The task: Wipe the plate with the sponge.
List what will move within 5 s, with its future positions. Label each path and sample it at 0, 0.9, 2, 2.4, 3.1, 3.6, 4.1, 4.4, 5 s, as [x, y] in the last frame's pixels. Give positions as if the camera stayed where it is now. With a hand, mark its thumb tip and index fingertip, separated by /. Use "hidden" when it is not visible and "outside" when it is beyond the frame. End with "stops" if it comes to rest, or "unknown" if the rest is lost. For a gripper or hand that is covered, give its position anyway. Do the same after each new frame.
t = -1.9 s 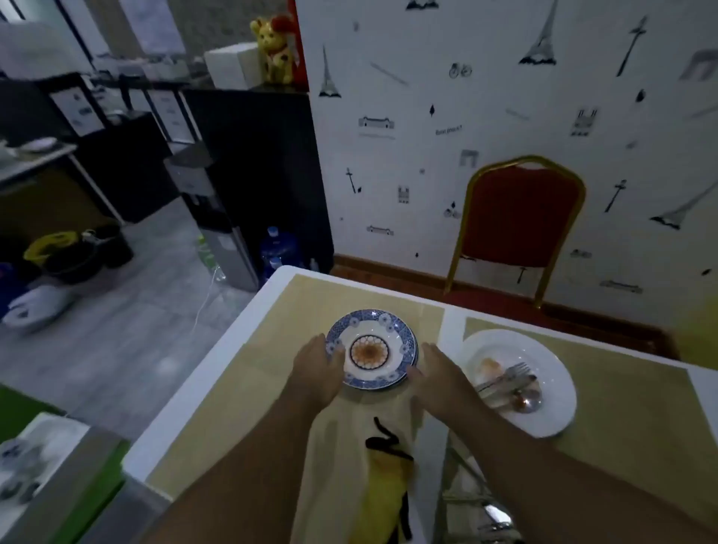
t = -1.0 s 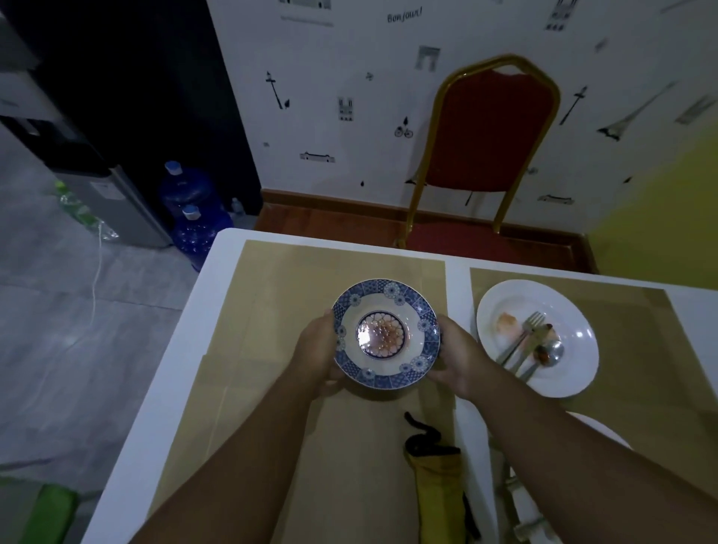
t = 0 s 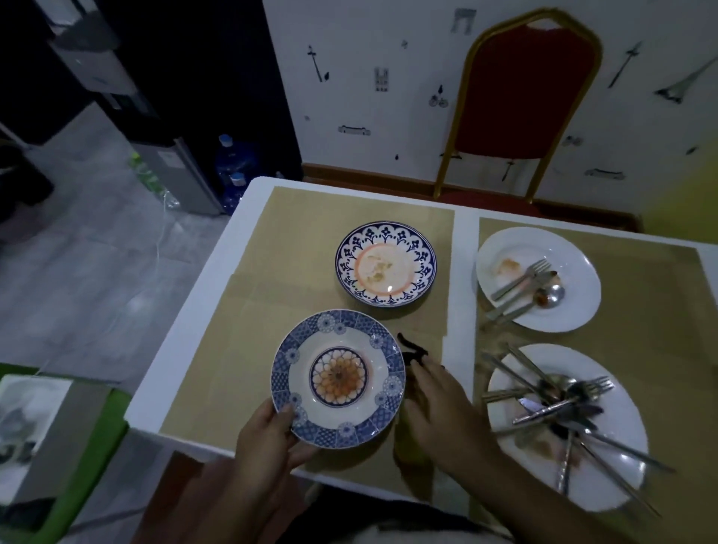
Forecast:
blue-rimmed plate with flower center: [339, 378] [334, 377] [355, 369] [349, 363] [357, 361] [356, 369] [347, 369] [348, 361] [344, 356]
yellow sponge cloth with black trim: [411, 421] [434, 369] [360, 402] [344, 400] [339, 388] [369, 338] [381, 378] [358, 395] [366, 398]
left hand: [293, 402]/[300, 390] [293, 404]/[301, 390] [302, 395]/[316, 382] [295, 389]/[309, 376] [301, 387]/[316, 376] [303, 393]/[318, 381] [296, 390]/[310, 381] [296, 383]/[311, 376] [283, 371]/[299, 365]
right hand: [402, 394]/[409, 355] [429, 361]/[418, 334] [375, 428]/[348, 376] [366, 424]/[329, 378] [354, 412]/[322, 366] [382, 364]/[366, 319] [394, 402]/[373, 358] [387, 426]/[348, 373] [382, 420]/[345, 384]

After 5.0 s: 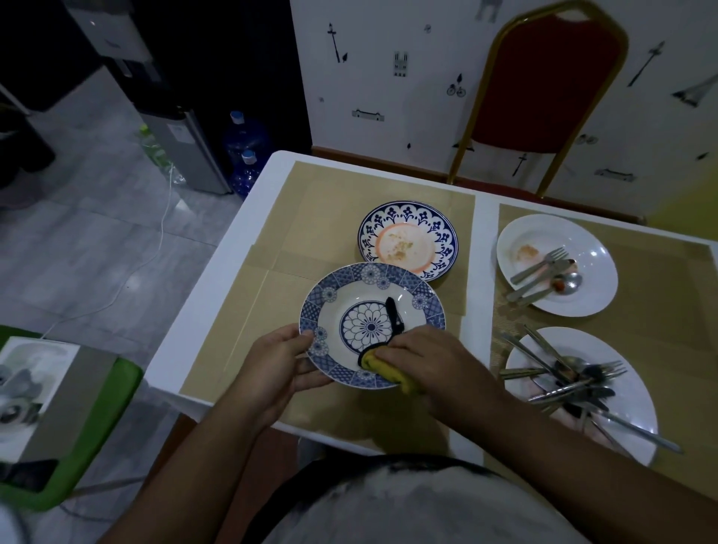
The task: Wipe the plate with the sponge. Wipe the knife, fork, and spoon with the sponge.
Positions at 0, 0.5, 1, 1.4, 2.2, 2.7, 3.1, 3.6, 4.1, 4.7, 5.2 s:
blue-rimmed plate with flower center: [371, 325] [372, 327] [355, 326] [378, 346] [348, 342] [283, 301] [270, 320] [266, 326] stops
yellow sponge cloth with black trim: [388, 369] [396, 365] [438, 299] [364, 343] [400, 359] [380, 334] [364, 354] [366, 348] [491, 377] [649, 425] [629, 401]
silver table knife: hidden hidden hidden hidden hidden hidden hidden hidden hidden [582, 394] [589, 407]
left hand: [313, 336]/[328, 331] [328, 368]/[342, 349] [310, 330]/[324, 322] [331, 342]/[351, 335] [307, 343]/[319, 334] [268, 342]/[282, 328] [262, 373]/[272, 363] [303, 394]/[294, 359] [458, 401]/[456, 365] [541, 407]/[541, 400] [544, 408]/[564, 421]
right hand: [410, 387]/[376, 349] [412, 376]/[379, 344] [431, 314]/[431, 267] [382, 368]/[347, 318] [414, 385]/[390, 329] [388, 352]/[370, 310] [382, 374]/[357, 333] [371, 363]/[366, 330] [488, 382]/[497, 350] [653, 428]/[653, 398] [625, 416]/[638, 376]

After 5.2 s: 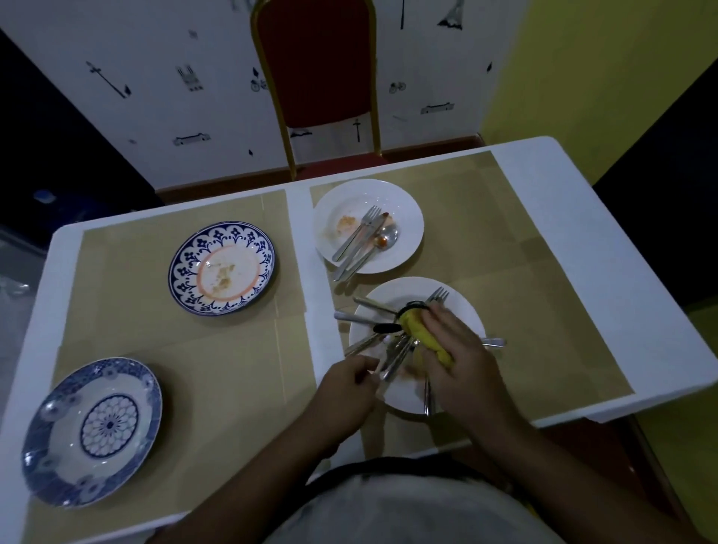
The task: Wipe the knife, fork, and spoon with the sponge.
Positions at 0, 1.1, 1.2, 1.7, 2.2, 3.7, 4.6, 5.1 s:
yellow sponge cloth with black trim: [423, 333] [306, 345] [299, 360] [315, 314] [264, 398] [317, 377] [458, 361] [435, 333]
silver table knife: [393, 357] [304, 374] [299, 378] [270, 382] [218, 404] [217, 398] stops
silver fork: [425, 318] [425, 318] [425, 318] [425, 318] [425, 318] [425, 318] [420, 320] [398, 343]
left hand: [372, 372]/[391, 374] [296, 390]/[309, 381] [293, 390]/[305, 382] [262, 404]/[271, 400] [218, 413]/[218, 416] [279, 399]/[279, 375] [404, 344]/[404, 338] [387, 358]/[408, 350]
right hand: [425, 348]/[422, 308] [340, 368]/[307, 330] [334, 386]/[297, 352] [331, 326]/[315, 294] [292, 409]/[262, 383] [330, 381]/[318, 330] [457, 346]/[456, 322] [433, 335]/[437, 297]

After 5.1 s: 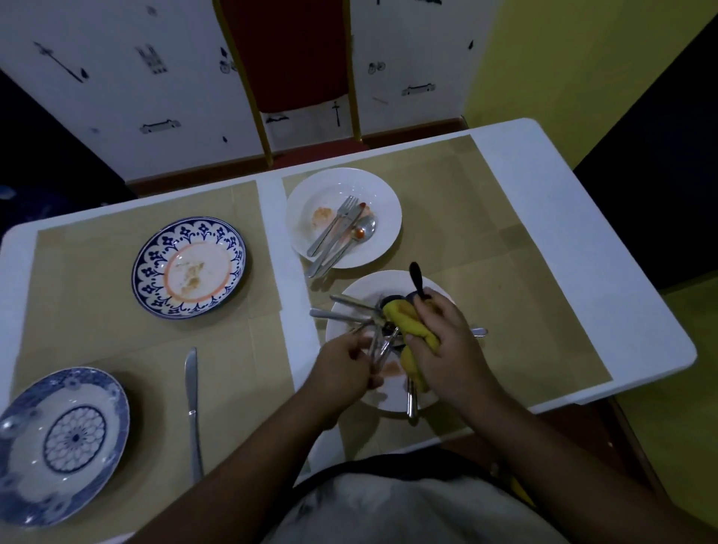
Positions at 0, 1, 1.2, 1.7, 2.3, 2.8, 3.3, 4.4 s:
yellow sponge cloth with black trim: [412, 331] [288, 366] [304, 336] [251, 386] [239, 357] [258, 395] [258, 396] [442, 352]
silver fork: [376, 340] [282, 401] [278, 399] [254, 397] [211, 405] [217, 399] stops
left hand: [364, 357]/[386, 348] [271, 412]/[291, 395] [262, 421]/[281, 405] [244, 413]/[261, 412] [202, 423]/[207, 409] [216, 422]/[213, 406] [229, 453]/[228, 407] [387, 358]/[379, 356]
right hand: [410, 333]/[413, 293] [339, 399]/[294, 354] [332, 365]/[308, 318] [298, 396]/[250, 368] [267, 374]/[244, 338] [280, 417]/[259, 370] [276, 412]/[250, 373] [449, 341]/[438, 325]

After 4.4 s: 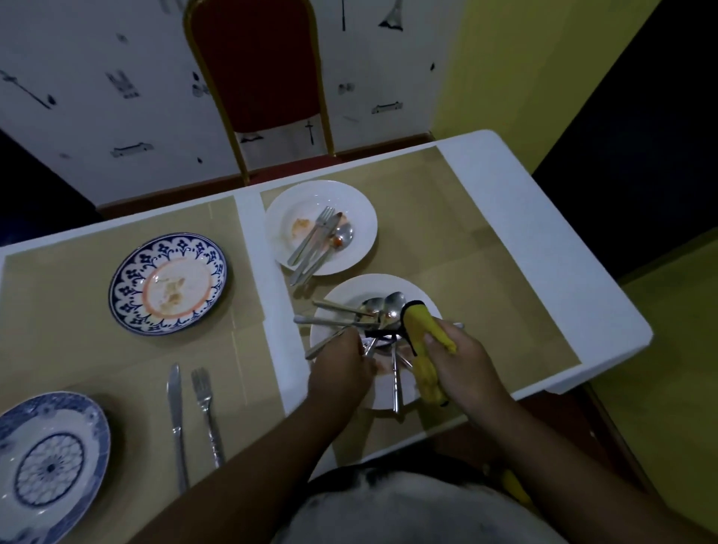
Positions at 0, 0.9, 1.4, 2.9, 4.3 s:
yellow sponge cloth with black trim: [424, 345] [307, 361] [275, 352] [257, 358] [261, 352]
silver spoon: [379, 331] [313, 364] [271, 390] [242, 389] [256, 403]
left hand: [372, 358]/[365, 355] [299, 393]/[316, 389] [246, 410]/[268, 398] [211, 424]/[228, 408] [267, 432]/[256, 393]
right hand: [429, 334]/[419, 320] [340, 377]/[308, 345] [319, 386]/[277, 344] [274, 360]/[247, 328] [280, 353]/[257, 326]

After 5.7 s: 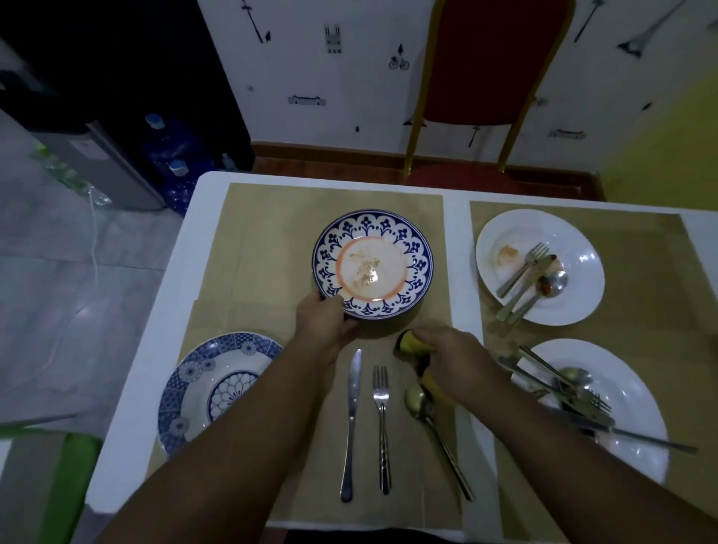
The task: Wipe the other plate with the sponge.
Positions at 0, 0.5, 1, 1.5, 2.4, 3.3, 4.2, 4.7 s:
white plate with navy ornamental border: [372, 265] [391, 337] [438, 399] [440, 402] [439, 406] [429, 394] [428, 390] [452, 400]
yellow sponge cloth with black trim: [417, 353] [471, 356] [395, 416] [400, 445] [462, 363] [459, 388] [419, 443] [415, 397]
left hand: [347, 307]/[347, 289] [361, 376]/[355, 361] [367, 417]/[384, 402] [361, 410]/[379, 394] [367, 410]/[384, 391] [359, 398]/[377, 381] [358, 395]/[372, 377] [378, 403]/[398, 391]
right hand: [434, 359]/[409, 329] [481, 340]/[456, 308] [411, 458]/[372, 402] [412, 458]/[376, 424] [471, 366]/[466, 358] [482, 404]/[460, 380] [448, 454]/[409, 440] [431, 422]/[407, 388]

